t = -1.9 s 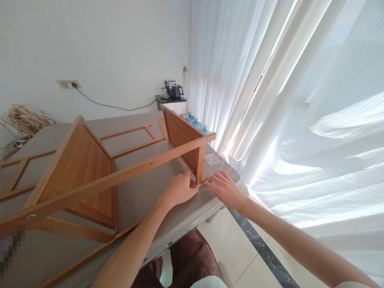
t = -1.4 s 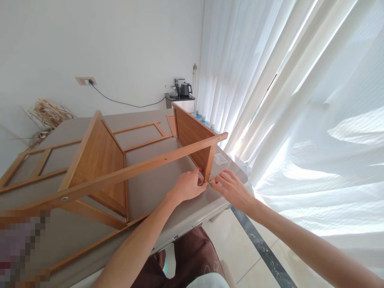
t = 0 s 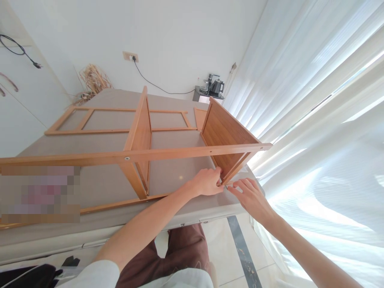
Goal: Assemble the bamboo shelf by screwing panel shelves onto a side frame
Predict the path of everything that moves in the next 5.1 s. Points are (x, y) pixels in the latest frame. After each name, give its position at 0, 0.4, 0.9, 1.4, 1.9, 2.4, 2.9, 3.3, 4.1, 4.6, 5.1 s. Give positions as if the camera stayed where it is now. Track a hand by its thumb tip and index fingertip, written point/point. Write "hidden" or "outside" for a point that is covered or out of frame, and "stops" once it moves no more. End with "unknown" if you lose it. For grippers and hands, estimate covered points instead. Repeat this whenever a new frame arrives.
bamboo shelf frame with two attached panels: (139, 152) (140, 153) (136, 152) (135, 143) (140, 138) (141, 139) (140, 140) (139, 145) stops

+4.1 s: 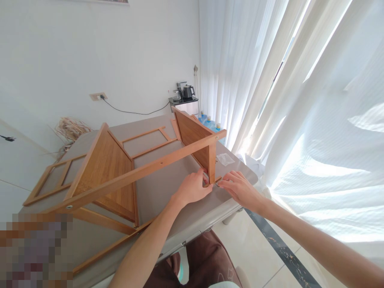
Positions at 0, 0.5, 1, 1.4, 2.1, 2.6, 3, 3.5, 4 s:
bamboo shelf frame with two attached panels: (111, 182) (111, 183) (110, 184) (110, 185) (107, 178) (108, 177) (107, 174) (104, 170) (118, 178)
small metal hex key: (218, 186) (217, 186) (217, 184) (217, 184) (219, 183) (218, 185) (217, 183) (217, 181) (239, 178)
right hand: (227, 185)/(220, 189) (229, 183)/(220, 188) (226, 185)/(221, 189) (224, 185)/(220, 188) (224, 187)/(219, 187) (223, 187)/(218, 190) (221, 186)/(216, 186) (221, 186)/(218, 189) (241, 180)/(238, 186)

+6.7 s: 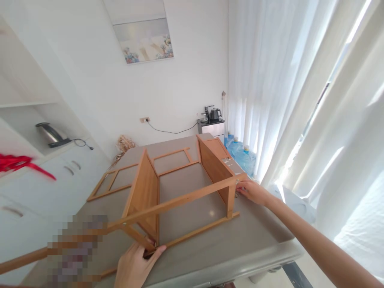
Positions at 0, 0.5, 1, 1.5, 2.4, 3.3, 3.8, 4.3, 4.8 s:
bamboo shelf frame with two attached panels: (145, 208) (149, 209) (162, 202) (154, 207) (149, 191) (173, 160) (180, 164) (173, 160) (176, 165)
left hand: (160, 247)/(152, 249) (153, 256)/(154, 249) outside (20, 247)/(37, 234) (137, 172)/(139, 173) (169, 146)/(167, 149) (175, 146)/(171, 145) (133, 179)/(126, 186) (142, 182)/(132, 192)
right hand: (237, 190)/(236, 193) (247, 191)/(247, 192) (240, 189)/(240, 189) (240, 189)/(240, 186) (244, 184)/(242, 182) (233, 151)/(233, 150) (236, 147)/(237, 149) (236, 156)/(238, 154) (237, 183)/(236, 184)

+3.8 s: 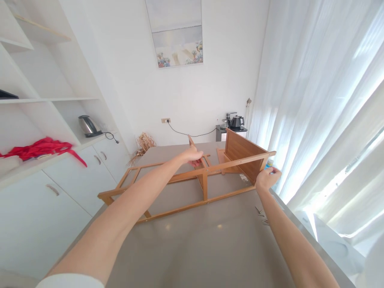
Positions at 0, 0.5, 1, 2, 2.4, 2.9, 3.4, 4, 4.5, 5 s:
bamboo shelf frame with two attached panels: (203, 172) (201, 169) (206, 176) (211, 176) (210, 176) (210, 176) (209, 177) (210, 180) stops
small metal hex key: hidden hidden hidden hidden hidden (225, 224) (220, 211) stops
left hand: (207, 155)/(200, 152) (166, 186)/(158, 191) (178, 193)/(167, 201) (204, 184)/(201, 176) (248, 202)/(252, 209) (214, 214)/(212, 224) (214, 211)/(212, 207) (212, 210)/(210, 199) stops
right hand: (272, 165)/(272, 167) (275, 177)/(276, 174) (277, 210)/(274, 211) (273, 182)/(272, 181) (249, 197)/(249, 200) (236, 228)/(227, 228) (223, 211)/(221, 216) (222, 211)/(220, 216) (222, 210)/(218, 214) (223, 211)/(222, 214)

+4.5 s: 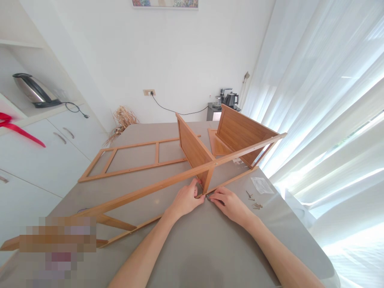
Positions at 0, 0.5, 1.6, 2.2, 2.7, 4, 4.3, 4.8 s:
bamboo shelf frame with two attached panels: (202, 166) (202, 166) (199, 154) (198, 143) (198, 148) (199, 155) (197, 146) (199, 146)
right hand: (214, 198)/(209, 202) (214, 199)/(213, 201) (216, 200)/(212, 198) (211, 197)/(208, 194) (211, 197)/(206, 195) (209, 198)/(212, 196) stops

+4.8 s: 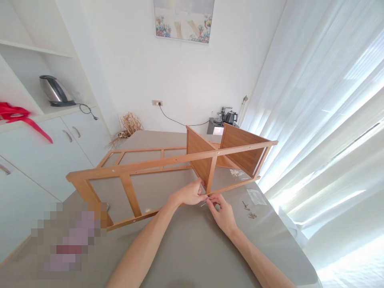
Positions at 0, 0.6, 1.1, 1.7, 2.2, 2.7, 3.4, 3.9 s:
bamboo shelf frame with two attached panels: (204, 155) (205, 160) (204, 171) (202, 186) (202, 183) (203, 179) (199, 161) (197, 153)
left hand: (207, 198)/(204, 189) (207, 200)/(205, 191) (206, 203)/(205, 195) (202, 203)/(197, 204) (200, 203)/(194, 202) (201, 203)/(201, 197) (203, 198)/(202, 191) (205, 196)/(203, 188)
right hand: (209, 201)/(210, 201) (211, 202)/(209, 203) (212, 204)/(209, 198) (211, 203)/(205, 200) (213, 205)/(211, 207) (213, 203)/(212, 207) (213, 202)/(210, 204) (213, 194)/(211, 197)

